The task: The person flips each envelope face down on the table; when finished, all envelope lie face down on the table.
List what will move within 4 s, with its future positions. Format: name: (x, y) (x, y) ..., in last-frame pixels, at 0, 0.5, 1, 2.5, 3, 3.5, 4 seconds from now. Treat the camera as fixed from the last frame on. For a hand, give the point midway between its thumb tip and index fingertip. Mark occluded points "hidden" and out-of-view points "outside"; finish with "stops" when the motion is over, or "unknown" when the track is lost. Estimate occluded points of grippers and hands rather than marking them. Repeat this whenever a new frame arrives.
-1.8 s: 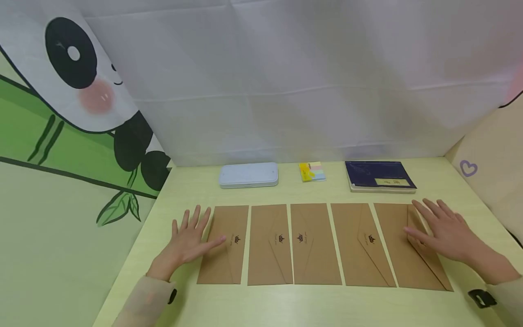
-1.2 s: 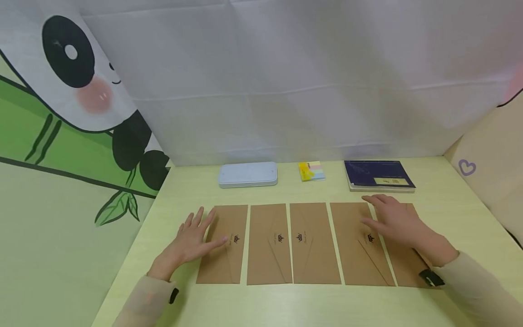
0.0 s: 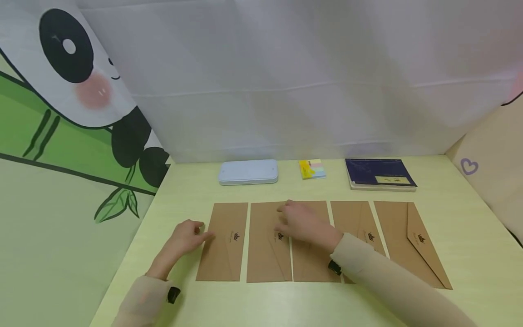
right hand: (270, 222) (245, 240) (240, 246) stops

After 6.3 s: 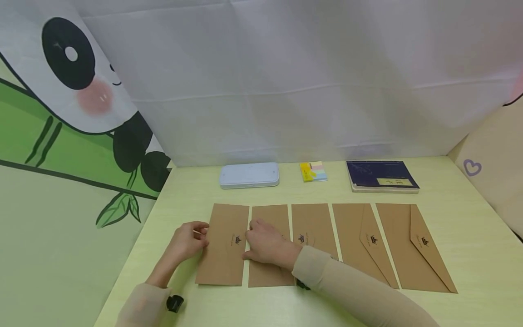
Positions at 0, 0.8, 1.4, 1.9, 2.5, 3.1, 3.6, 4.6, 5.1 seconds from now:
left hand: (201, 233) (202, 227) (204, 225) (214, 225) (221, 228) (223, 229) (223, 227) (215, 230) (212, 232)
right hand: (240, 249) (238, 249) (229, 244) (222, 237) (222, 233) (221, 233) (219, 228) (217, 227) (225, 232)

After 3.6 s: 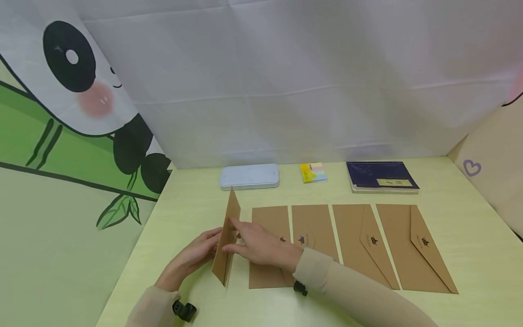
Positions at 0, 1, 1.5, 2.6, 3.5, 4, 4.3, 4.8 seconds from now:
left hand: (223, 228) (216, 231) (212, 234) (208, 240) (208, 242) (221, 239) (237, 243) (241, 252)
right hand: (219, 230) (217, 228) (225, 233) (235, 246) (233, 250) (244, 247) (252, 237) (272, 228)

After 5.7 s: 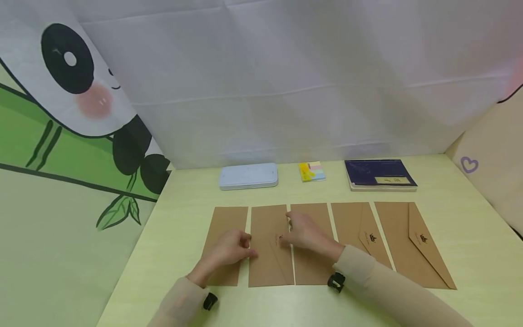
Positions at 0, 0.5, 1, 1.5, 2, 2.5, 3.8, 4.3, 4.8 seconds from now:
left hand: (245, 251) (247, 250) (245, 251) (246, 251) (245, 246) (248, 240) (246, 236) stops
right hand: (275, 227) (275, 225) (275, 227) (273, 236) (273, 232) (280, 241) stops

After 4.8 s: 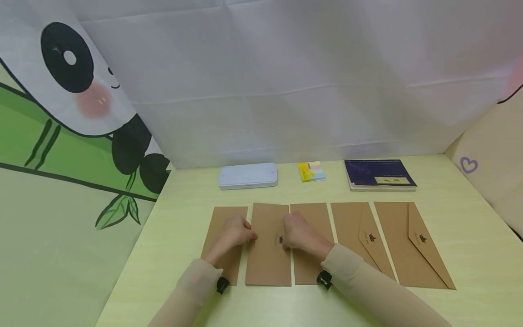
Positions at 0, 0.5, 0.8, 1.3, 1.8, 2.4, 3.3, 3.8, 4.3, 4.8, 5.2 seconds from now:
brown kraft envelope: (270, 243) (269, 242) (268, 243) (270, 241) (274, 239) (272, 238) (269, 236) stops
left hand: (245, 235) (244, 229) (242, 228) (247, 224) (255, 221) (260, 223) (264, 225) (261, 225) (258, 226) (252, 228) (249, 228)
right hand: (279, 241) (277, 239) (272, 233) (266, 233) (261, 226) (260, 226) (261, 219) (265, 220) (269, 218) (274, 222) (278, 225)

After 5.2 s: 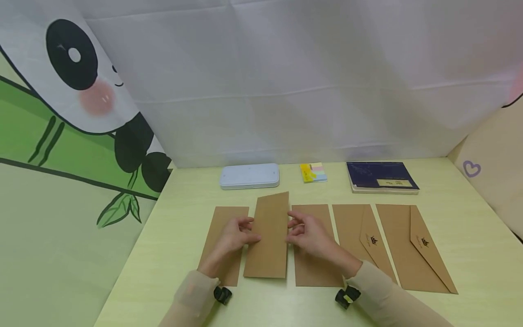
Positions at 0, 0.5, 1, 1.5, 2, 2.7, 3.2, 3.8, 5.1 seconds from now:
left hand: (250, 229) (248, 231) (248, 236) (245, 244) (246, 245) (255, 241) (270, 242) (284, 242) (285, 253)
right hand: (279, 226) (280, 231) (278, 235) (279, 244) (281, 244) (287, 243) (298, 235) (315, 234) (322, 235)

